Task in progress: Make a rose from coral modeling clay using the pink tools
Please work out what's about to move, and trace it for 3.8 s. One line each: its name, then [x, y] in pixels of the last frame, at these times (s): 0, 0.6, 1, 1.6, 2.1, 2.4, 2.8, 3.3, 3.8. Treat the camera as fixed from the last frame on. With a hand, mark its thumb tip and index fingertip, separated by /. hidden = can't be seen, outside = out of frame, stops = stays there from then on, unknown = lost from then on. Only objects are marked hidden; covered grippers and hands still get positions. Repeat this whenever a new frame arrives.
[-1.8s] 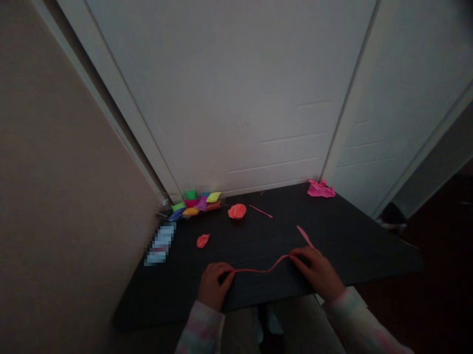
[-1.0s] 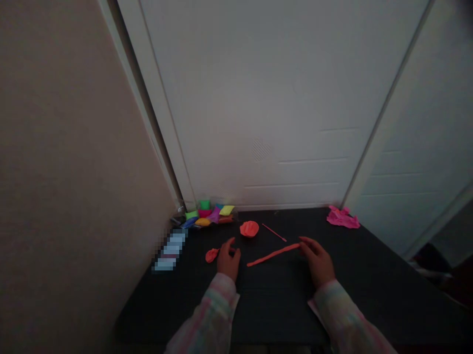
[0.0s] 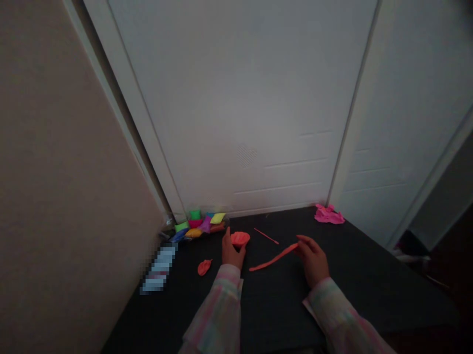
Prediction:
coral clay strip: [276, 259] [290, 241] [271, 260] [279, 282] stops
coral clay rose: [239, 239] [240, 270] [240, 272] [241, 275] [242, 272] stops
left hand: [242, 245]/[230, 228] [242, 283]/[227, 255] [242, 288]/[231, 257] [244, 287]/[233, 257] [248, 285]/[239, 264] [249, 286]/[241, 267] [249, 285]/[242, 271] [247, 284]/[240, 269] [246, 284]/[239, 268]
right hand: [298, 242]/[297, 237] [302, 229]/[301, 222] [290, 232]/[287, 223] [286, 249]/[285, 241] stops

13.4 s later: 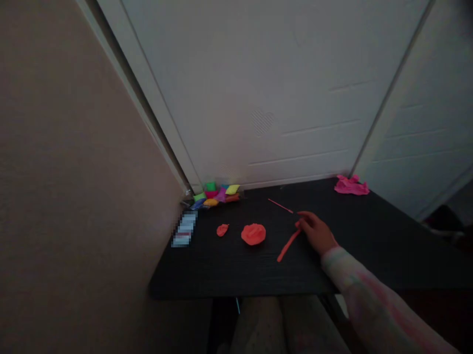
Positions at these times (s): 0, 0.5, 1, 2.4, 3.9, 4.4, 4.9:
coral clay strip: [289, 243] [288, 243] [290, 244] [293, 225] [286, 230] [263, 188] [267, 179]
coral clay rose: [253, 234] [253, 234] [253, 234] [253, 234] [253, 234] [253, 234] [261, 221]
right hand: [300, 220]/[296, 215] [301, 220]/[298, 215] [302, 219]/[298, 214] [306, 207]/[302, 196] [299, 208]/[295, 196] [279, 167]/[277, 157] [282, 160]/[279, 150]

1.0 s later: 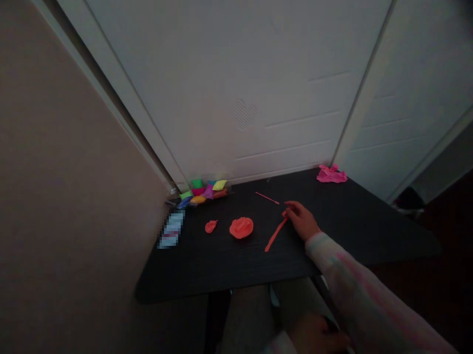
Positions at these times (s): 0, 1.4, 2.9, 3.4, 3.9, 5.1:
coral clay strip: [276, 232] [276, 214] [269, 220] [246, 180] [250, 170] [250, 167]
coral clay rose: [241, 228] [241, 228] [241, 228] [241, 228] [248, 213] [251, 200]
right hand: [287, 207]/[284, 203] [287, 196]/[283, 185] [280, 197]/[276, 185] [260, 157]/[257, 148] [263, 150]/[259, 140] [261, 152]/[259, 143]

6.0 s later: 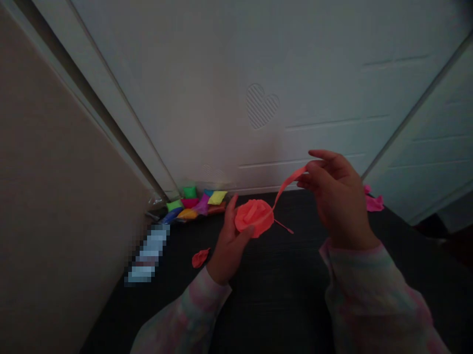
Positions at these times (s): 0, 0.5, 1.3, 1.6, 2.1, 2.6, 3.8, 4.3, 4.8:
coral clay strip: [282, 187] [304, 171] [308, 168] [311, 168] [305, 171] [304, 176] [303, 181] stops
coral clay rose: [254, 218] [280, 202] [294, 207] [280, 200] [289, 207] [295, 213] [288, 213] [284, 210] [284, 210]
left hand: [252, 225]/[236, 197] [286, 223]/[270, 192] [300, 234]/[284, 192] [278, 210]/[270, 186] [285, 219]/[280, 195] [265, 208]/[286, 202] [270, 209]/[280, 202] [271, 209]/[276, 200] [273, 210]/[276, 200]
right hand: [311, 167]/[312, 154] [342, 155]/[343, 143] [357, 152]/[351, 145] [357, 152]/[353, 146] [345, 156]/[341, 149] [339, 159]/[333, 150] [332, 162]/[330, 156] [333, 162]/[332, 156] [336, 161]/[334, 156]

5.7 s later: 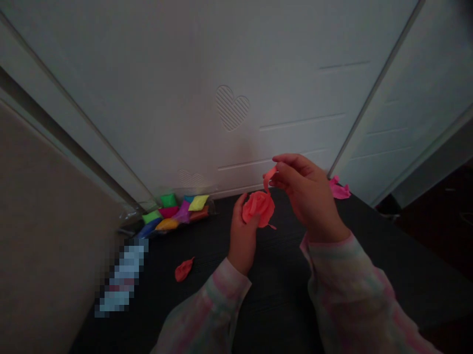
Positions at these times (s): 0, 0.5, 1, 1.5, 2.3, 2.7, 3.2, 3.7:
coral clay strip: [266, 181] [251, 194] [251, 196] [250, 199] [247, 202] [243, 200] stops
coral clay rose: [259, 208] [252, 211] [243, 205] [231, 199] [230, 199] [232, 197] stops
left hand: [259, 214]/[249, 195] [256, 213]/[243, 193] [245, 212]/[235, 192] [228, 207]/[217, 185] [227, 206]/[218, 184] [236, 203]/[223, 183] [243, 202]/[228, 182] [240, 202]/[232, 183]
right hand: [282, 164]/[277, 160] [262, 179]/[256, 174] [259, 182]/[253, 177] [261, 181]/[258, 176] [258, 184]/[254, 179] [253, 185]/[249, 180] [255, 184]/[249, 178] [250, 185]/[244, 179]

